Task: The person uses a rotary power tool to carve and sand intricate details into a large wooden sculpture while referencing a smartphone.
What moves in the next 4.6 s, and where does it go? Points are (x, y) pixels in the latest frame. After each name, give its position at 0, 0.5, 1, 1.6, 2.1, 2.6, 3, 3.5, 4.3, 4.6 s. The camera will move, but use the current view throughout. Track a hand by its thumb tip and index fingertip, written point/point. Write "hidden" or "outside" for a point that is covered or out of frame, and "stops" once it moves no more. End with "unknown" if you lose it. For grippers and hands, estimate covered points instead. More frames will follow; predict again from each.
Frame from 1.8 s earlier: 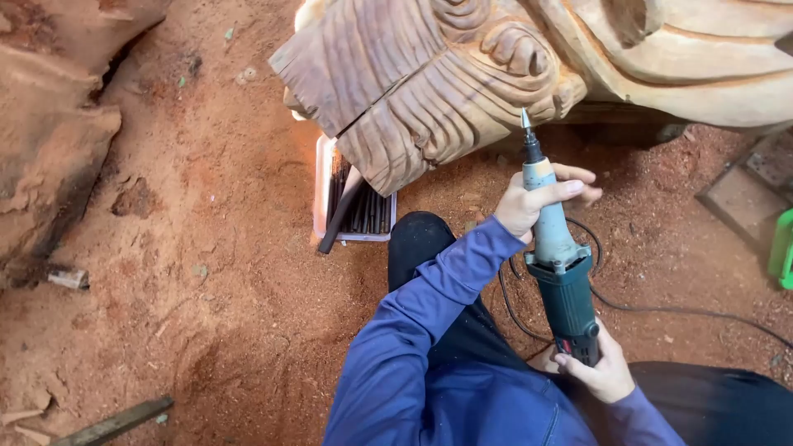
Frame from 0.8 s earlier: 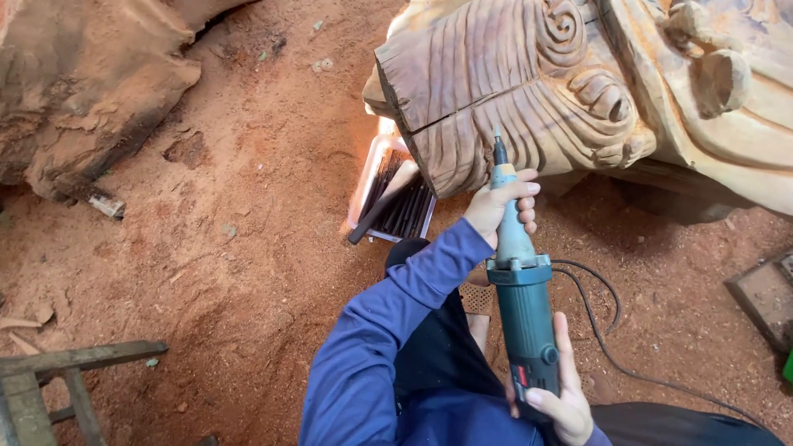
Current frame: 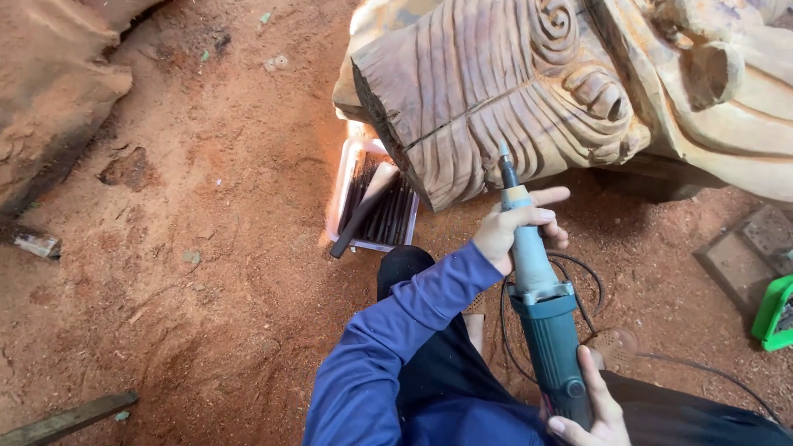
teal and grey rotary die grinder: (543, 301) (509, 271) (502, 258) (500, 263) (501, 268) (502, 274) (500, 269) (505, 281) (513, 288) (510, 278)
left hand: (549, 218)/(567, 193) (511, 184)/(529, 173) (506, 170)/(524, 163) (504, 177)/(524, 165) (504, 183)/(525, 163) (507, 190)/(525, 163) (504, 184)/(523, 165) (509, 197)/(524, 167) (516, 204)/(526, 169) (510, 194)/(527, 172)
right hand: (551, 421)/(583, 351) (514, 400)/(547, 321) (508, 384)/(539, 309) (505, 388)/(537, 314) (502, 390)/(535, 319) (504, 395)/(534, 324) (504, 392)/(533, 319) (508, 400)/(537, 329) (519, 407)/(545, 337) (516, 402)/(542, 328)

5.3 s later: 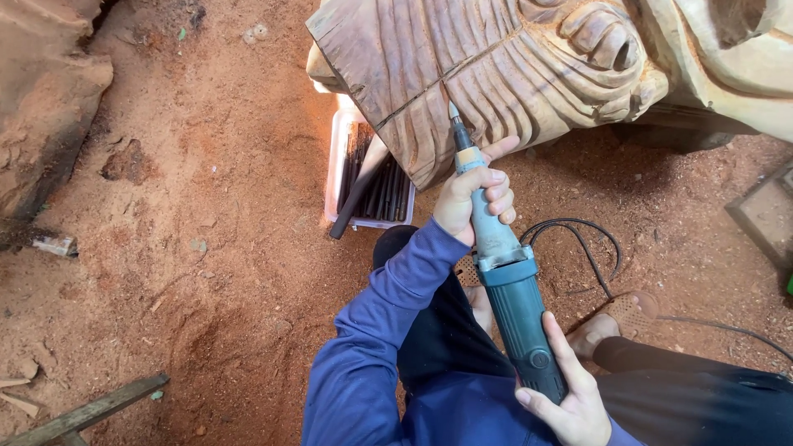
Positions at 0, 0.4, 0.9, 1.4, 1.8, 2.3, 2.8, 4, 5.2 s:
teal and grey rotary die grinder: (507, 269) (530, 302) (514, 271) (507, 262) (520, 272) (511, 260) (510, 263) (542, 271) (524, 259)
left hand: (501, 176)/(517, 142) (527, 214)/(543, 172) (504, 179)/(521, 146) (500, 167)/(520, 142) (512, 180)/(521, 141) (501, 165)/(521, 143) (501, 167)/(520, 142) (531, 172)/(534, 176) (506, 169)/(499, 174)
right hand: (518, 393)/(549, 316) (541, 418)/(570, 344) (533, 389)/(557, 316) (523, 388)/(550, 312) (539, 396)/(565, 319) (532, 383)/(557, 307) (528, 382)/(553, 309) (558, 380)/(588, 312) (548, 373)/(571, 301)

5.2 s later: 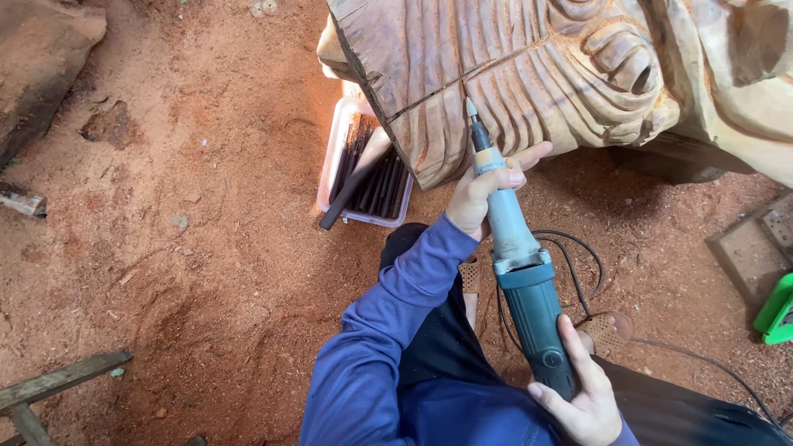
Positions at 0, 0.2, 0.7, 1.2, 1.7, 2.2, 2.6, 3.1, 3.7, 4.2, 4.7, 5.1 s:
teal and grey rotary die grinder: (524, 273) (522, 272) (534, 277) (529, 273) (535, 278) (543, 283) (550, 287) (558, 298) (563, 284) (555, 271) (550, 258) (550, 260)
left hand: (519, 180)/(511, 184) (517, 179)/(547, 151) (528, 186)/(523, 187) (522, 183)/(531, 184) (528, 190)/(522, 196) (534, 194)/(526, 198) (542, 198)/(536, 202) (543, 205)/(547, 159) (544, 189)/(548, 190) (550, 164)/(555, 134) (536, 151)/(550, 135) (536, 155)/(551, 134)
right hand: (533, 388)/(563, 319) (531, 388)/(562, 319) (547, 390)/(576, 324) (541, 385)/(569, 318) (548, 389)/(573, 323) (556, 394)/(580, 329) (562, 396)/(589, 330) (579, 420)/(602, 344) (586, 404)/(610, 330) (569, 407)/(602, 327) (570, 400)/(603, 313) (572, 403)/(605, 316)

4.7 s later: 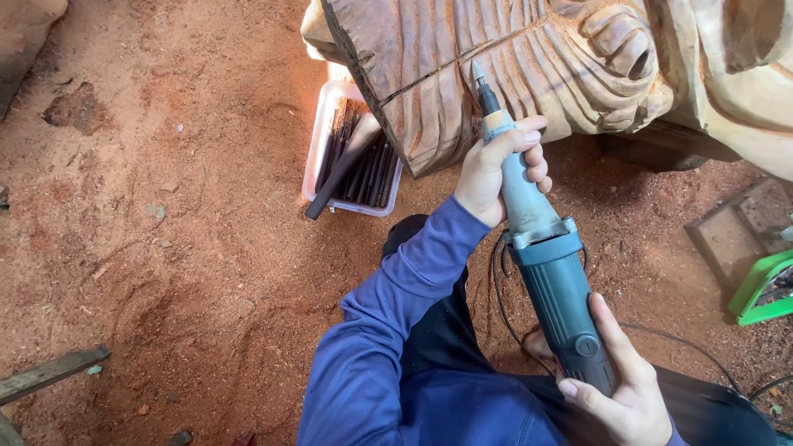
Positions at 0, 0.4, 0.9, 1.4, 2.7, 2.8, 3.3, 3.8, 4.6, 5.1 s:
teal and grey rotary die grinder: (545, 247) (545, 249) (549, 255) (553, 262) (558, 250) (559, 251) (574, 269) (578, 279) (578, 287) (578, 290)
left hand: (534, 137)/(547, 121) (534, 141)/(547, 119) (538, 149)/(545, 120) (543, 156)/(547, 124) (541, 142)/(554, 122) (541, 143)/(551, 123) (552, 162)/(546, 131) (558, 176)/(555, 143) (558, 187)/(554, 157) (558, 193)/(553, 161)
right hand: (564, 387)/(597, 301) (566, 391)/(598, 304) (567, 395)/(600, 306) (572, 397)/(598, 315) (588, 395)/(617, 304) (592, 397)/(621, 305) (611, 413)/(640, 319) (614, 424)/(642, 331) (614, 430)/(639, 336) (616, 429)/(635, 338)

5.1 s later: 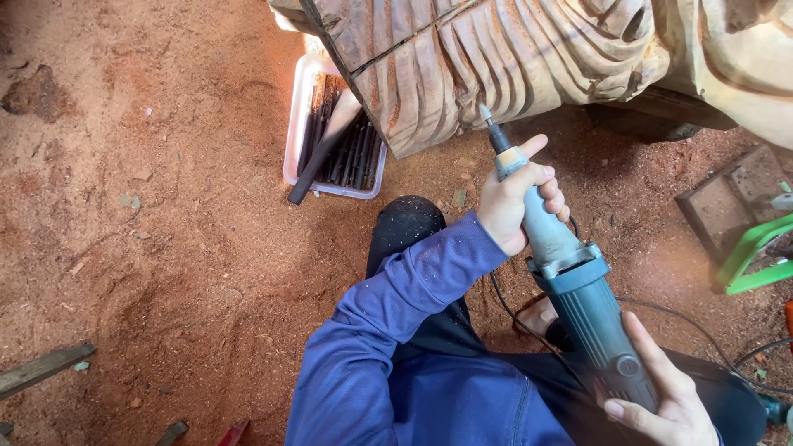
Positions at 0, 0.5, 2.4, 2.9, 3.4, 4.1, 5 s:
teal and grey rotary die grinder: (569, 271) (565, 267) hidden hidden (383, 186) (404, 190) (375, 185)
white smartphone: hidden hidden outside outside (748, 342) (588, 321) (614, 329)
right hand: (607, 409)/(627, 317) (605, 402)/(623, 311) outside outside (738, 408)/(720, 392) (601, 378)/(596, 360) (617, 377)/(638, 358)

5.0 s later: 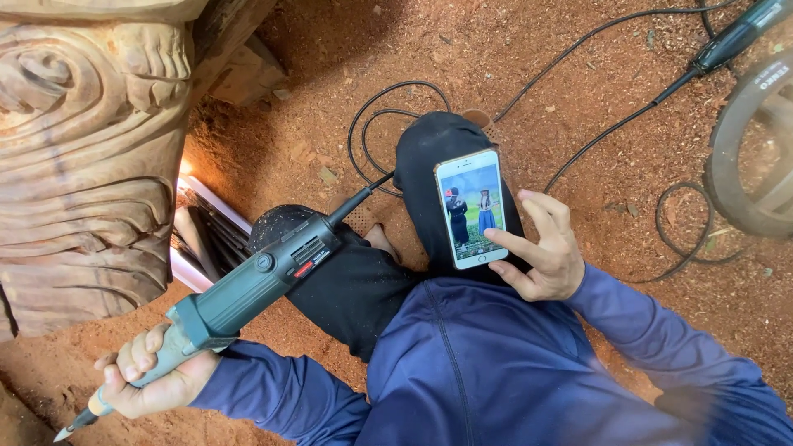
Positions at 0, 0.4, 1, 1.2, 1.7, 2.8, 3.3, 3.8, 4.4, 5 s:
teal and grey rotary die grinder: (201, 325) (196, 327) (198, 329) (196, 329) (200, 331) (199, 331) (199, 335) (200, 332) (198, 336) (196, 340)
left hand: (110, 372)/(108, 368) (109, 371)/(106, 370) (109, 376)/(109, 373) (108, 375)/(107, 371) (100, 382)/(93, 365) (103, 381)/(106, 376) (103, 386)/(107, 381) (108, 382)/(105, 380) (103, 387)/(106, 385) (101, 391)/(101, 388)
right hand: (493, 262)/(490, 232) (483, 250)/(479, 219) (535, 223)/(544, 228) (536, 227)/(540, 235) (515, 260)/(509, 245) (512, 254)/(509, 231) (515, 257)/(511, 229) (519, 152)/(507, 143) (492, 151)/(482, 137) (500, 196)/(488, 171)

